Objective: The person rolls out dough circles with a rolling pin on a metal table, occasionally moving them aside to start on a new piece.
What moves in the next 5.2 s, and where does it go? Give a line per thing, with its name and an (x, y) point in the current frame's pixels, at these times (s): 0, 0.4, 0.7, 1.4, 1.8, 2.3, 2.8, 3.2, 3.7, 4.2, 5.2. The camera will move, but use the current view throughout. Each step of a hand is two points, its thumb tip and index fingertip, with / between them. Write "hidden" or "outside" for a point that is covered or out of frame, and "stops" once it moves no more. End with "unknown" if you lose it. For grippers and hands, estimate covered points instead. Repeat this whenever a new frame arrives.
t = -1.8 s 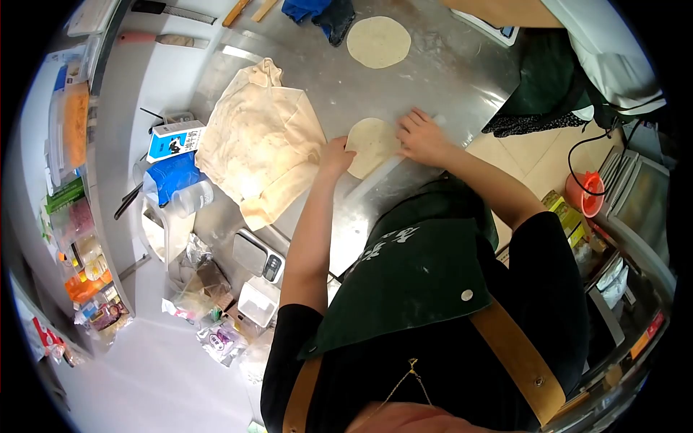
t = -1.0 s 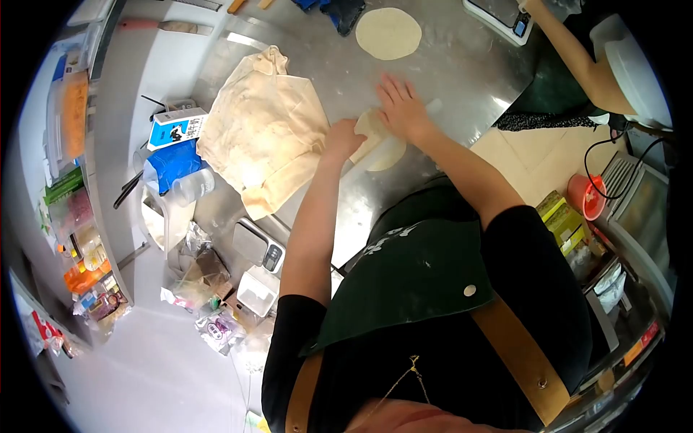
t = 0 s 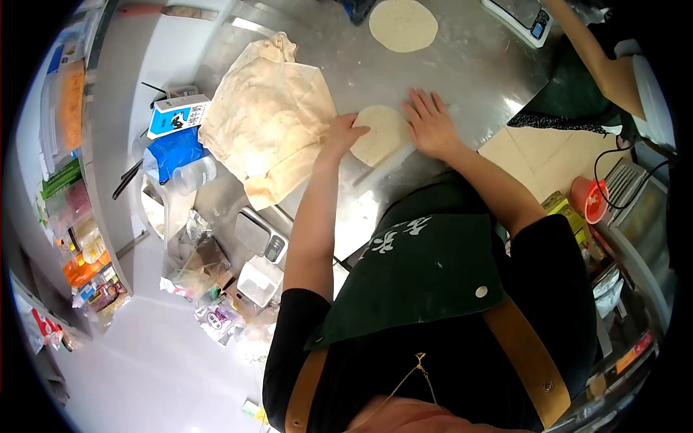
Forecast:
white translucent rolling pin: (405, 153) (413, 161) (427, 165) (396, 133) (424, 165) (406, 141) (395, 138) (431, 164) (403, 142) (399, 143) (408, 142)
round dough wrapper: (379, 135) (387, 139) (390, 134) (384, 133) (397, 138) (383, 132) (381, 131) (393, 135) (384, 132) stops
left hand: (367, 130)/(365, 123) (373, 138)/(369, 133) (376, 139)/(373, 128) (373, 127)/(372, 121) (391, 149)/(384, 138) (370, 137)/(368, 128) (372, 123)/(371, 118) (386, 136)/(384, 126) (364, 131)/(367, 123) (369, 120)/(368, 117) (362, 133)/(359, 123)
right hand: (407, 119)/(405, 96) (428, 148)/(423, 133) (453, 156)/(448, 144) (395, 102)/(394, 78) (449, 160)/(442, 146) (406, 121)/(404, 103) (392, 103)/(390, 79) (458, 154)/(452, 143) (410, 117)/(411, 98) (407, 115)/(407, 89) (431, 134)/(426, 120)

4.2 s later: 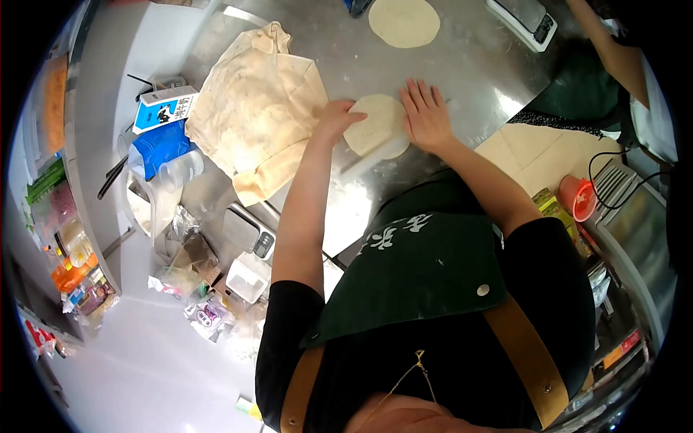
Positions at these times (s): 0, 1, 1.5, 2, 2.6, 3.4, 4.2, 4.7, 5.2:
white translucent rolling pin: (395, 141) (405, 142) (383, 132) (407, 154) (447, 168) (467, 137) (409, 136) (389, 119) (326, 61)
round dough wrapper: (376, 127) (380, 125) (379, 124) (381, 124) (424, 86) (403, 21) stops
left hand: (365, 116)/(363, 112) (357, 129)/(354, 119) (357, 116)/(358, 110) (359, 119)/(352, 118) (419, 98)/(416, 93) (371, 31)/(356, 25) (330, 164)/(326, 161) (289, 196)/(272, 200) (287, 190)/(269, 196)
right hand: (404, 113)/(405, 86) (428, 133)/(424, 118) (396, 94)/(396, 69) (434, 143)/(428, 129) (466, 165)/(467, 153) (487, 145)/(490, 132) (436, 151)/(440, 137) (411, 135)/(422, 125) (350, 85)/(345, 64)

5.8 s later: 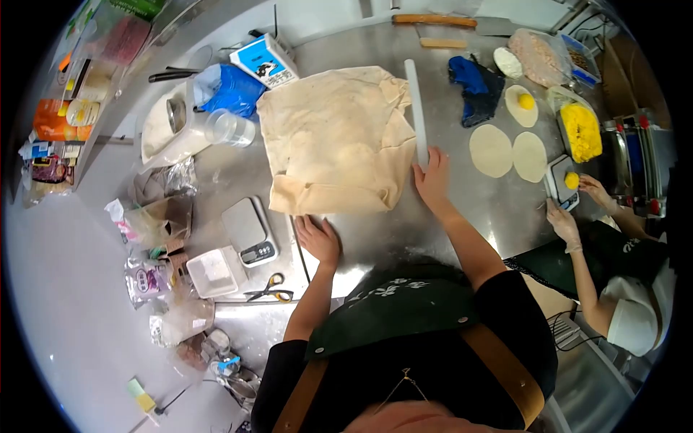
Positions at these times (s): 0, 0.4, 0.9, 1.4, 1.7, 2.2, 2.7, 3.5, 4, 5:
white translucent rolling pin: (418, 115) (416, 116) (416, 116) (426, 124) (464, 185) (471, 205) (469, 198) (458, 188) (420, 130) (421, 132)
beige cloth: (338, 141) (336, 139) (330, 127) (330, 127) (330, 127) (330, 127) (330, 123) (331, 134) stops
round dough wrapper: hidden hidden (361, 184) (362, 181) (361, 180) (402, 196) (402, 196) (402, 196) (401, 205) (394, 199)
left hand: (324, 221)/(305, 215) (323, 222)/(305, 214) (352, 205)/(345, 194) (355, 183)/(345, 182) (355, 181)/(346, 181) (390, 185)/(382, 173) (311, 166)/(306, 159) (385, 217)/(381, 211) (405, 199)/(397, 188) (402, 188)/(394, 178)
right hand: (417, 162)/(429, 147) (385, 205)/(382, 199) (404, 155)/(418, 140) (422, 153)/(425, 154) (450, 225)/(454, 222) (457, 234)/(459, 236) (457, 235)/(457, 233) (452, 226)/(457, 221) (425, 178)/(432, 162) (514, 83)/(513, 81)

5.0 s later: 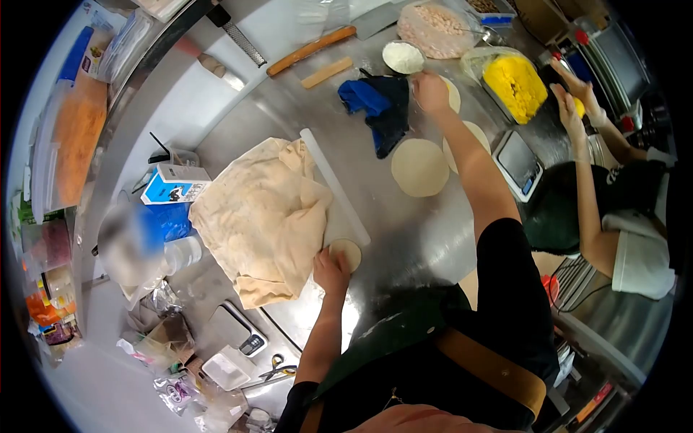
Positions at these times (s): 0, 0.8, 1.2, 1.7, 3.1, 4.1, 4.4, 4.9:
white translucent rolling pin: (337, 187) (337, 187) (337, 187) (337, 187) (334, 183) (415, 290) (391, 275) (386, 267)
round dough wrapper: (344, 255) (347, 256) (343, 261) (315, 317) (293, 324) (365, 260) stops
left hand: (340, 253)/(328, 247) (343, 254)/(329, 247) (334, 278)/(327, 275) (307, 335)/(303, 330) (294, 334)/(290, 332) (357, 272)/(356, 263) stops
right hand: (415, 81)/(413, 78) (419, 112)/(414, 109) (390, 302)/(390, 302) (395, 274)/(393, 269) (349, 225)/(354, 211) (427, 292)/(422, 286) (402, 278)/(395, 274) (379, 252)/(383, 234)

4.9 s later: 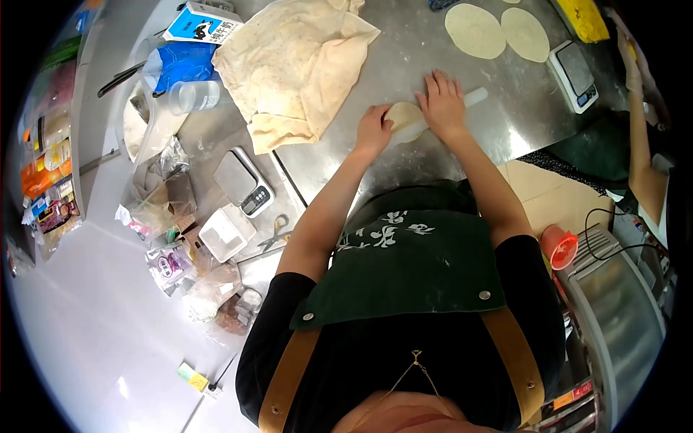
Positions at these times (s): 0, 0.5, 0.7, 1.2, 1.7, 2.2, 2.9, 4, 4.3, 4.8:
white translucent rolling pin: (426, 123) (429, 132) (424, 128) (440, 151) (481, 100) (505, 129) (507, 128) (429, 138) (420, 129) (420, 128)
left hand: (390, 122)/(390, 109) (396, 113)/(394, 102) (398, 115)/(396, 107) (390, 131)/(387, 125) (385, 129)/(384, 125) (384, 129)/(383, 123) (384, 129)/(383, 123) (382, 118)/(383, 110) stops
right hand: (422, 96)/(429, 77) (436, 109)/(440, 89) (424, 98)/(430, 77) (455, 151)/(449, 139) (489, 123)/(500, 114) (500, 128)/(500, 128) (500, 130)/(508, 125) (444, 137)/(434, 125) (430, 130)/(426, 114) (420, 96)/(426, 75)

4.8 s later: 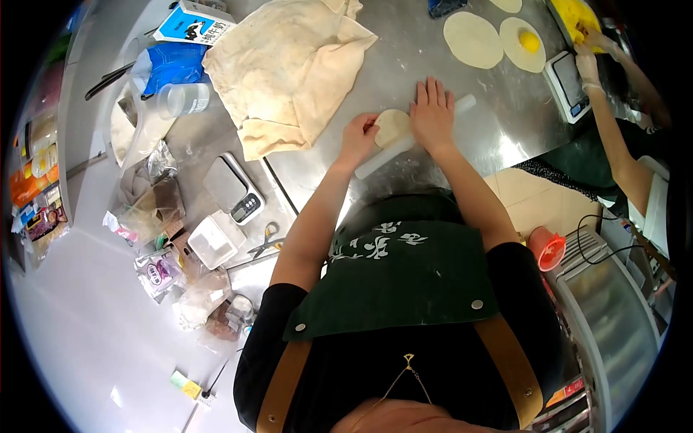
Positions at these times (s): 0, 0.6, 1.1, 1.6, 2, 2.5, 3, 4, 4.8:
white translucent rolling pin: (415, 137) (424, 150) (418, 145) (410, 145) (414, 149) (417, 151) (409, 149) (415, 153) (406, 148)
left hand: (377, 126)/(378, 117) (392, 129)/(386, 124) (378, 142)/(374, 136) (383, 125)/(380, 118) (388, 125)/(385, 118) (375, 142)/(373, 136) (383, 126)/(382, 119) (370, 147)/(367, 137) (381, 135)/(381, 128)
right hand: (416, 105)/(423, 83) (428, 153)/(427, 131) (425, 150)/(424, 134) (417, 119)/(418, 95) (415, 128)/(418, 105) (427, 155)/(424, 141) (415, 122)/(419, 100) (424, 156)/(423, 141) (408, 123)/(413, 100)

